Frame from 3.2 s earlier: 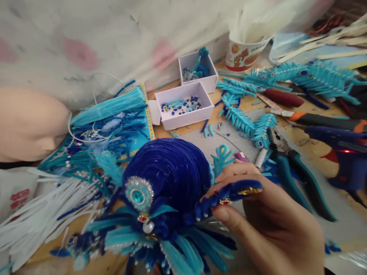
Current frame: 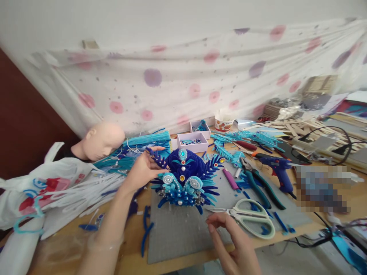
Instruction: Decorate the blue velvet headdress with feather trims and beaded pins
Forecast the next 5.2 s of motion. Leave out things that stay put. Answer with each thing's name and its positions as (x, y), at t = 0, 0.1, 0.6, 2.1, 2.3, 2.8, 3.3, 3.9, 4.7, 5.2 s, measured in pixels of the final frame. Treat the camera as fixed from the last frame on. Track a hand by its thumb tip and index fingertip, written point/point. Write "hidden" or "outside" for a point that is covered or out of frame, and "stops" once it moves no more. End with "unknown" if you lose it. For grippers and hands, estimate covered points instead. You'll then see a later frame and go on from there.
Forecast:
dark blue jeweled feather trim: (159, 160) (160, 160) (158, 160) (141, 161) (152, 173) (159, 170) (184, 180) (190, 188) (201, 187) (210, 190)
left hand: (171, 174)/(164, 149) (172, 175)/(165, 150) (173, 172)/(168, 155) (163, 169)/(155, 155) (176, 189)/(163, 165) (179, 180)/(169, 169) (202, 199)/(191, 181) (213, 204)/(204, 192) (221, 203)/(212, 197) (217, 192)/(217, 204)
right hand: (212, 224)/(208, 222) (212, 225)/(208, 225) (214, 228)/(210, 227) (179, 177)/(173, 174) (172, 187)/(175, 201) (225, 168)/(221, 185) (194, 187)/(190, 194) (218, 181)/(216, 172) (215, 201)/(215, 200) (220, 198)/(222, 206)

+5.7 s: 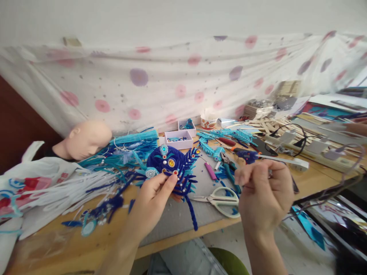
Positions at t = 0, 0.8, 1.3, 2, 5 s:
left hand: (179, 173)/(178, 190) (184, 178)/(186, 193) (180, 177)/(179, 193) (191, 183)/(188, 183) unknown
right hand: (261, 162)/(258, 170) (188, 184)/(188, 194) (220, 170)/(213, 181) (192, 185)/(193, 199) (208, 177)/(210, 177)

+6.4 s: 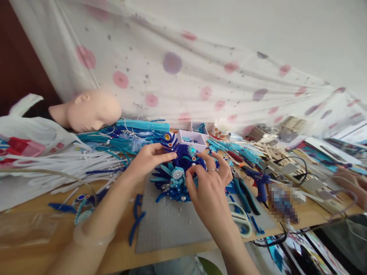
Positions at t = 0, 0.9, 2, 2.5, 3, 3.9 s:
dark blue jeweled feather trim: (171, 143) (167, 143) (168, 153) (164, 154) (166, 149) (165, 154)
left hand: (179, 155)/(177, 152) (177, 156)/(172, 152) (176, 161)/(170, 161) (178, 160)/(175, 161) (177, 150)/(168, 152) (167, 144)/(159, 138)
right hand: (191, 171)/(189, 175) (268, 173)/(267, 162) unknown

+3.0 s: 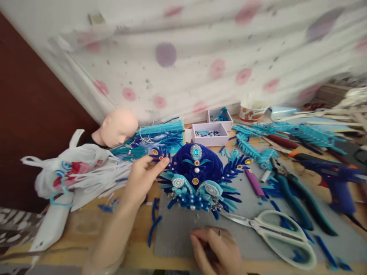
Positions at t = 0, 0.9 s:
left hand: (171, 157)/(167, 159) (151, 155)/(154, 147)
right hand: (197, 238)/(191, 243) (213, 255)/(213, 269)

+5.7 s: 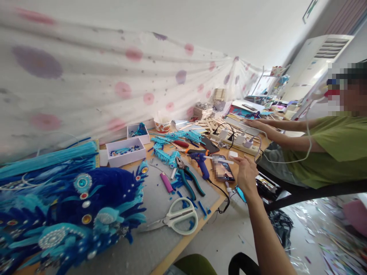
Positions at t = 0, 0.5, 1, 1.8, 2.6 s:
dark blue jeweled feather trim: hidden hidden (12, 229) outside outside
right hand: (242, 161)/(231, 158) (244, 191)/(235, 193) (182, 261)/(174, 274) (152, 254)/outside outside

